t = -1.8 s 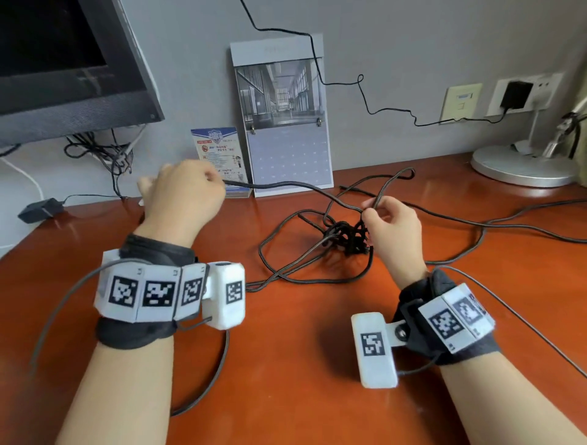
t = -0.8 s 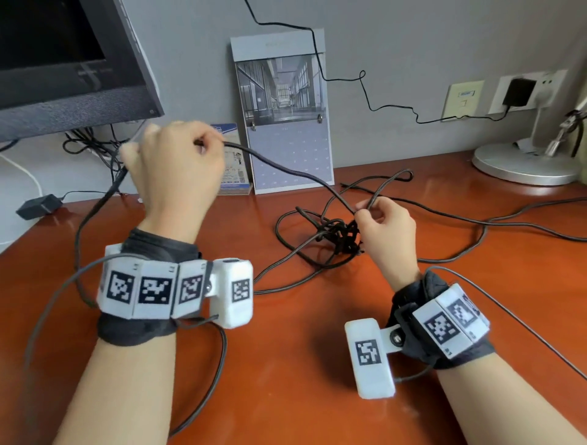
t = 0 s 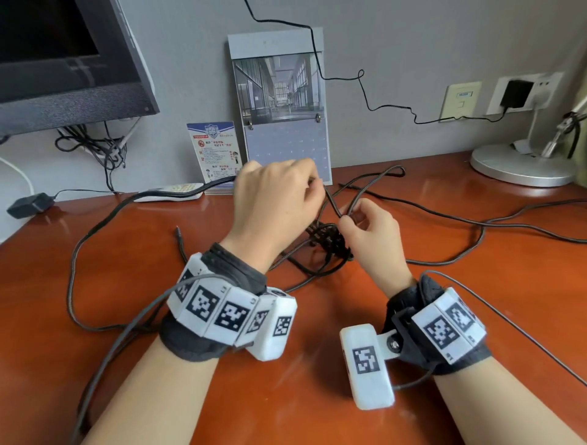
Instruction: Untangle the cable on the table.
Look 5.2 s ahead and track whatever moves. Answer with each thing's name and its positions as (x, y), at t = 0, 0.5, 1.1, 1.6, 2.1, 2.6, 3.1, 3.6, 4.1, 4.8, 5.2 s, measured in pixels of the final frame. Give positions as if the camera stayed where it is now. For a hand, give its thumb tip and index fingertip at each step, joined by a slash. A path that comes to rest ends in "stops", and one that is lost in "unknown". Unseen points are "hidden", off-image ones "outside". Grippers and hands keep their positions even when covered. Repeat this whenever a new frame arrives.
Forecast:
tangled black cable: (330, 239) (331, 241) (326, 241) (331, 239) (335, 232) (334, 236) (335, 235) (336, 229) (328, 242) (341, 228) (345, 230)
left hand: (313, 174)/(309, 189) (195, 107)/(209, 107) (296, 194)/(310, 175) (285, 165)/(279, 169) (179, 169)/(186, 172) (321, 216)/(318, 212) (288, 167)/(283, 179) (213, 157)/(213, 162) (319, 214)/(324, 218) (273, 172)/(278, 175) (149, 137)/(162, 138)
right hand: (344, 217)/(350, 225) (348, 212)/(351, 220) (339, 220)/(351, 231) (345, 215)/(359, 228) (351, 214)/(345, 219) (344, 220)/(357, 223) (350, 215)/(366, 221) (351, 218)/(364, 225) (330, 230)/(345, 232) (355, 214)/(373, 223) (366, 211)/(378, 219)

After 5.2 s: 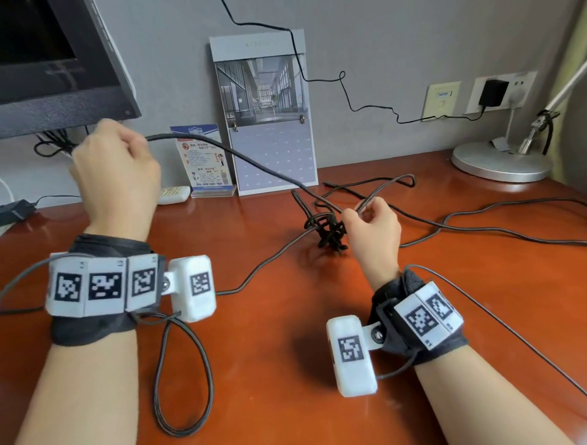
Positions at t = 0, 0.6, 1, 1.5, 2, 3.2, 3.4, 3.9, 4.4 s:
tangled black cable: (327, 229) (318, 237) (318, 236) (324, 231) (328, 237) (316, 235) (313, 228) (313, 218) (314, 217)
left hand: (128, 141)/(142, 142) (301, 208)/(315, 187) (280, 192)/(287, 206) (281, 214)/(287, 231) (292, 216)/(296, 230) (292, 233)/(301, 247) (275, 215)/(293, 219) (245, 206)/(258, 201) (176, 202)/(189, 202)
right hand: (349, 210)/(360, 218) (323, 224)/(340, 227) (336, 214)/(338, 219) (350, 215)/(348, 216) (354, 221)/(365, 226) (333, 221)/(330, 228) (337, 223)/(333, 221) (345, 233)/(349, 220) (342, 227)/(347, 219)

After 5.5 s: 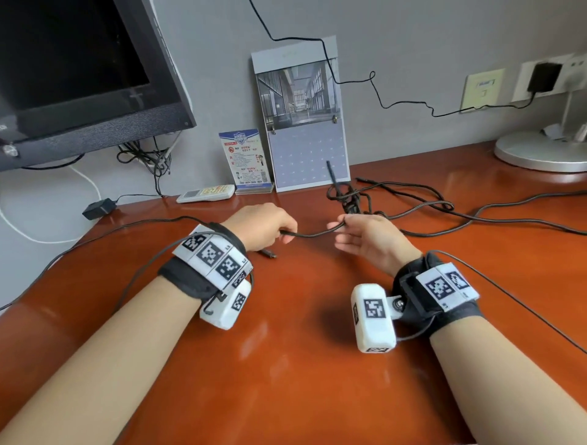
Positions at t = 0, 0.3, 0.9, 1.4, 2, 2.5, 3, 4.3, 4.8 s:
tangled black cable: (349, 201) (348, 196) (324, 210) (320, 211) (330, 218) (335, 213) (344, 210) (340, 205) (337, 205)
left hand: (274, 231)/(284, 244) (293, 224)/(301, 201) (322, 228)/(322, 219) (322, 222)/(328, 217) (332, 229)/(332, 220) (325, 221)/(329, 224) (307, 202)/(313, 207) (301, 201)/(297, 205) (300, 197)/(310, 208)
right hand: (343, 217)/(335, 218) (350, 225)/(334, 219) (338, 228)/(331, 230) (331, 220)/(330, 220) (332, 221)/(340, 234) (332, 219)/(342, 234) (347, 207)/(367, 227) (344, 209)/(349, 224) (347, 217)/(345, 223)

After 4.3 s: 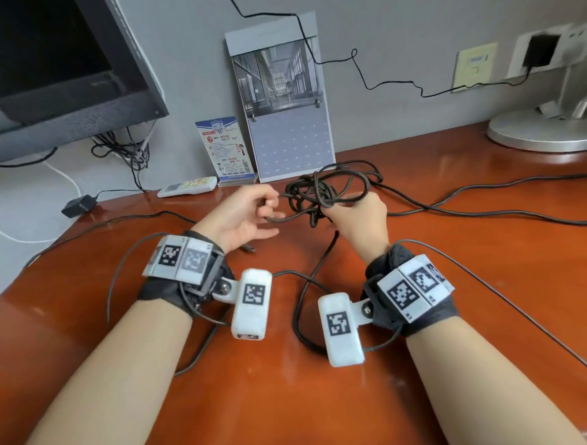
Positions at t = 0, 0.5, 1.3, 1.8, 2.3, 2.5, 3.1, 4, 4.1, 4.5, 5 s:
tangled black cable: (317, 195) (315, 195) (321, 191) (342, 198) (346, 196) (346, 197) (351, 192) (348, 185) (339, 189) (326, 193) (332, 216)
left hand: (276, 192)/(269, 196) (275, 187)/(284, 199) (262, 166)/(272, 171) (277, 203)/(277, 212) (279, 199)/(274, 174) (321, 202)/(327, 201) (261, 164)/(268, 171) (221, 175)/(226, 184) (228, 163)/(230, 171) (243, 131)/(245, 125) (250, 151)/(260, 157)
right hand: (322, 199)/(329, 215) (327, 208)/(325, 214) (330, 202)/(325, 214) (351, 210)/(347, 218) (356, 215)/(353, 213) (353, 215)/(350, 213) (361, 212)/(358, 209) (376, 199)/(377, 196) (388, 180)/(391, 173) (285, 117)/(279, 119) (344, 196)/(355, 178)

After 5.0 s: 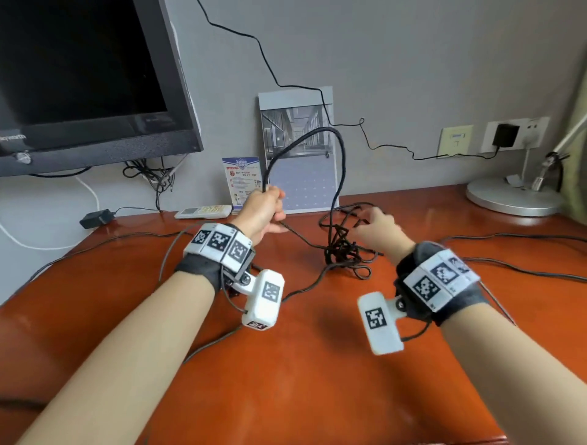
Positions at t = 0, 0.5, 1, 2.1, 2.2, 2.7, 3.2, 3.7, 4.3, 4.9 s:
tangled black cable: (340, 248) (342, 258) (374, 251) (381, 254) (385, 255) (395, 256) (383, 256) (369, 252) (348, 238) (409, 221)
left hand: (278, 189)/(287, 194) (261, 157)/(269, 164) (150, 166)/(141, 170) (224, 164)/(223, 150) (237, 183)/(238, 191) (346, 243)/(349, 249) (341, 236)/(344, 242) (340, 231)/(336, 220) (322, 199)/(331, 185) (191, 191)/(210, 183)
right hand: (350, 233)/(359, 219) (354, 238)/(353, 241) (390, 234)/(389, 234) (314, 93)/(299, 93) (327, 79)/(310, 76) (356, 64)/(344, 64) (379, 177)/(368, 178) (367, 247)/(371, 244) (350, 219)/(338, 221) (424, 215)/(409, 208)

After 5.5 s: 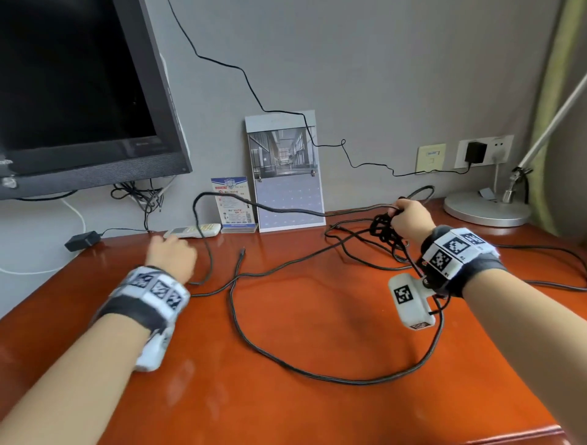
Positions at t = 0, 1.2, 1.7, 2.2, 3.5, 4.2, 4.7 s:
tangled black cable: (383, 228) (378, 242) (354, 247) (382, 240) (387, 207) (332, 208) (297, 181)
left hand: (194, 259)/(196, 259) (204, 260)/(200, 253) (334, 238)/(332, 235) (223, 236)/(222, 238) (287, 211)/(290, 213) (339, 212)/(330, 215) (296, 184)/(300, 183)
right hand: (399, 216)/(387, 218) (395, 236)/(381, 232) (372, 240)/(360, 236) (403, 235)/(387, 232) (379, 203)/(385, 203) (336, 201)/(327, 193) (397, 253)/(397, 249)

